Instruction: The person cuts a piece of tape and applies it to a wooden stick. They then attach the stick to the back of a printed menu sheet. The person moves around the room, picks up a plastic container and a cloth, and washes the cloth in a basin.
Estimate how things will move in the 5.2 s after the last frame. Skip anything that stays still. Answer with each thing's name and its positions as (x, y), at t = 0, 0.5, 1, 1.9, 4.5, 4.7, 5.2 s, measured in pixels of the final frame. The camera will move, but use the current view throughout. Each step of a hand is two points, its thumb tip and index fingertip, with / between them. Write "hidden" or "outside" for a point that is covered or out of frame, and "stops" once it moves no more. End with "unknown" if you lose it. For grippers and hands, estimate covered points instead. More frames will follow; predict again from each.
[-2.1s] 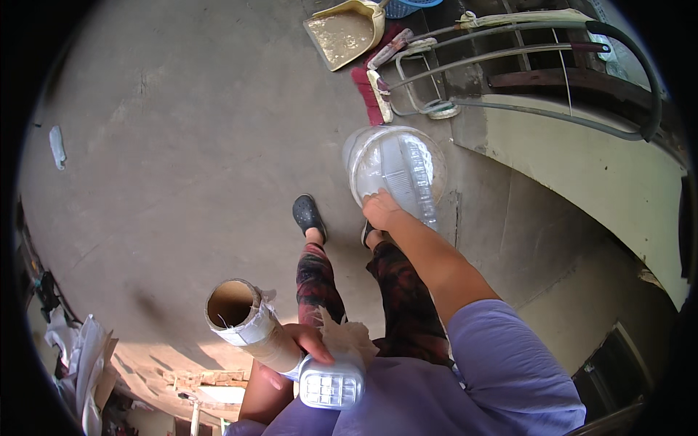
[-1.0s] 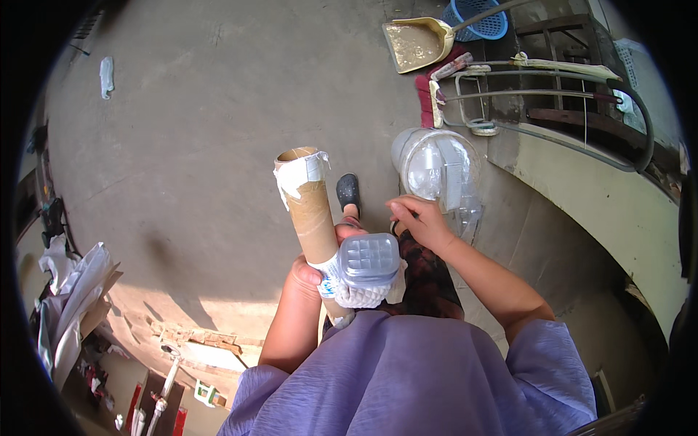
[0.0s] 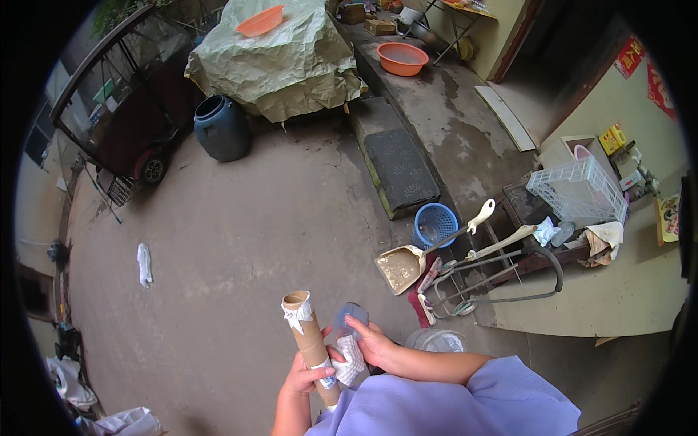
cardboard tube with white wrapping: (312, 347) (287, 158) (375, 82) (459, 46) hidden hidden hidden
small clear plastic container: (351, 320) (371, 163) (412, 96) (499, 64) (550, 45) (556, 48) (560, 52)
white cloth: (349, 361) (329, 169) (392, 95) (479, 55) hidden hidden (560, 47)
left hand: (331, 367)/(327, 324) (301, 170)/(307, 153) (377, 89)/(389, 91) (462, 50)/(466, 52) (551, 41)/(554, 43) (557, 48)/(559, 50) (560, 51)/(561, 52)
right hand: (348, 317)/(344, 318) (384, 155)/(365, 163) (421, 95)/(408, 96) (505, 64)/(495, 64) (547, 46)/(546, 49) (558, 48)/(552, 47) (569, 53)/(563, 49)

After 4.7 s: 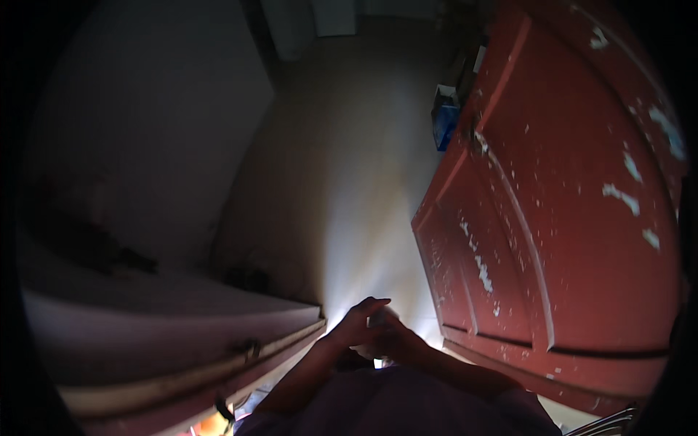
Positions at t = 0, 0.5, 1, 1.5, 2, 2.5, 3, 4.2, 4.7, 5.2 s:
small clear plastic container: (381, 319) (351, 169) (319, 142) (345, 88) (401, 38) (447, 31) (478, 43) (481, 44) (480, 43) (483, 48)
white cloth: hidden (349, 190) (372, 121) (421, 98) (437, 76) (448, 54) (432, 62) (434, 47) (432, 50) (432, 52)
left hand: (387, 330)/(389, 301) (349, 170)/(351, 162) (315, 142)/(321, 146) (343, 90)/(344, 92) (398, 38)/(400, 40) (445, 30)/(445, 33) (476, 42)/(474, 42) (478, 43)/(477, 44) (477, 41)/(476, 42) (481, 47)/(481, 47)
right hand: (386, 321)/(369, 321) (379, 170)/(358, 182) (379, 111)/(377, 113) (434, 98)/(431, 97) (453, 79)/(451, 78) (459, 58)/(455, 58) (434, 61)/(432, 63) (435, 48)/(434, 46) (432, 52)/(432, 49) (433, 52)/(431, 53)

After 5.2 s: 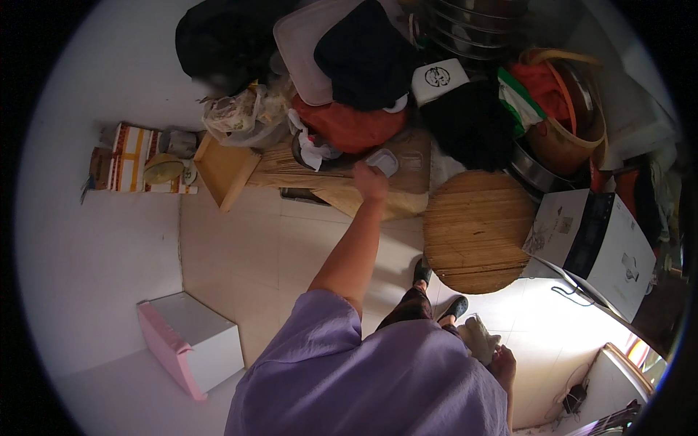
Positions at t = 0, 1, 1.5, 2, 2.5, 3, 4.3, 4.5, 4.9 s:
white cloth: (479, 338) (496, 354) (542, 397) (557, 406) (583, 412) hidden hidden hidden hidden
left hand: (371, 169)/(366, 165) (362, 150)/(366, 147) (438, 293)/(438, 296) (558, 324)/(554, 318) (609, 376)/(607, 370) (651, 348)/(643, 350) unknown
right hand: (504, 347)/(496, 346) (515, 363)/(510, 362) (551, 404)/(549, 406) (553, 422)/(554, 421) (579, 425)/(580, 423) unknown

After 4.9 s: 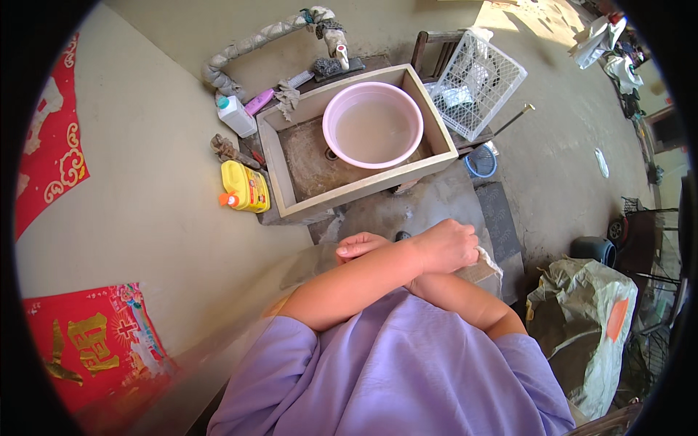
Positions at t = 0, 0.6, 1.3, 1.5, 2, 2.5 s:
white cloth: (487, 259) (386, 125) (373, 137) (385, 148) (378, 129) (368, 137)
left hand: (463, 257)/(457, 256) (385, 114)/(387, 113) (360, 146)/(348, 129) (365, 162)/(367, 150) (387, 131)/(383, 133) (360, 129)/(355, 133)
right hand: (339, 246)/(340, 265) (383, 172)/(385, 179) (377, 145)/(385, 138) (374, 155)/(382, 150) (373, 123)/(368, 128) (382, 127)/(377, 137)

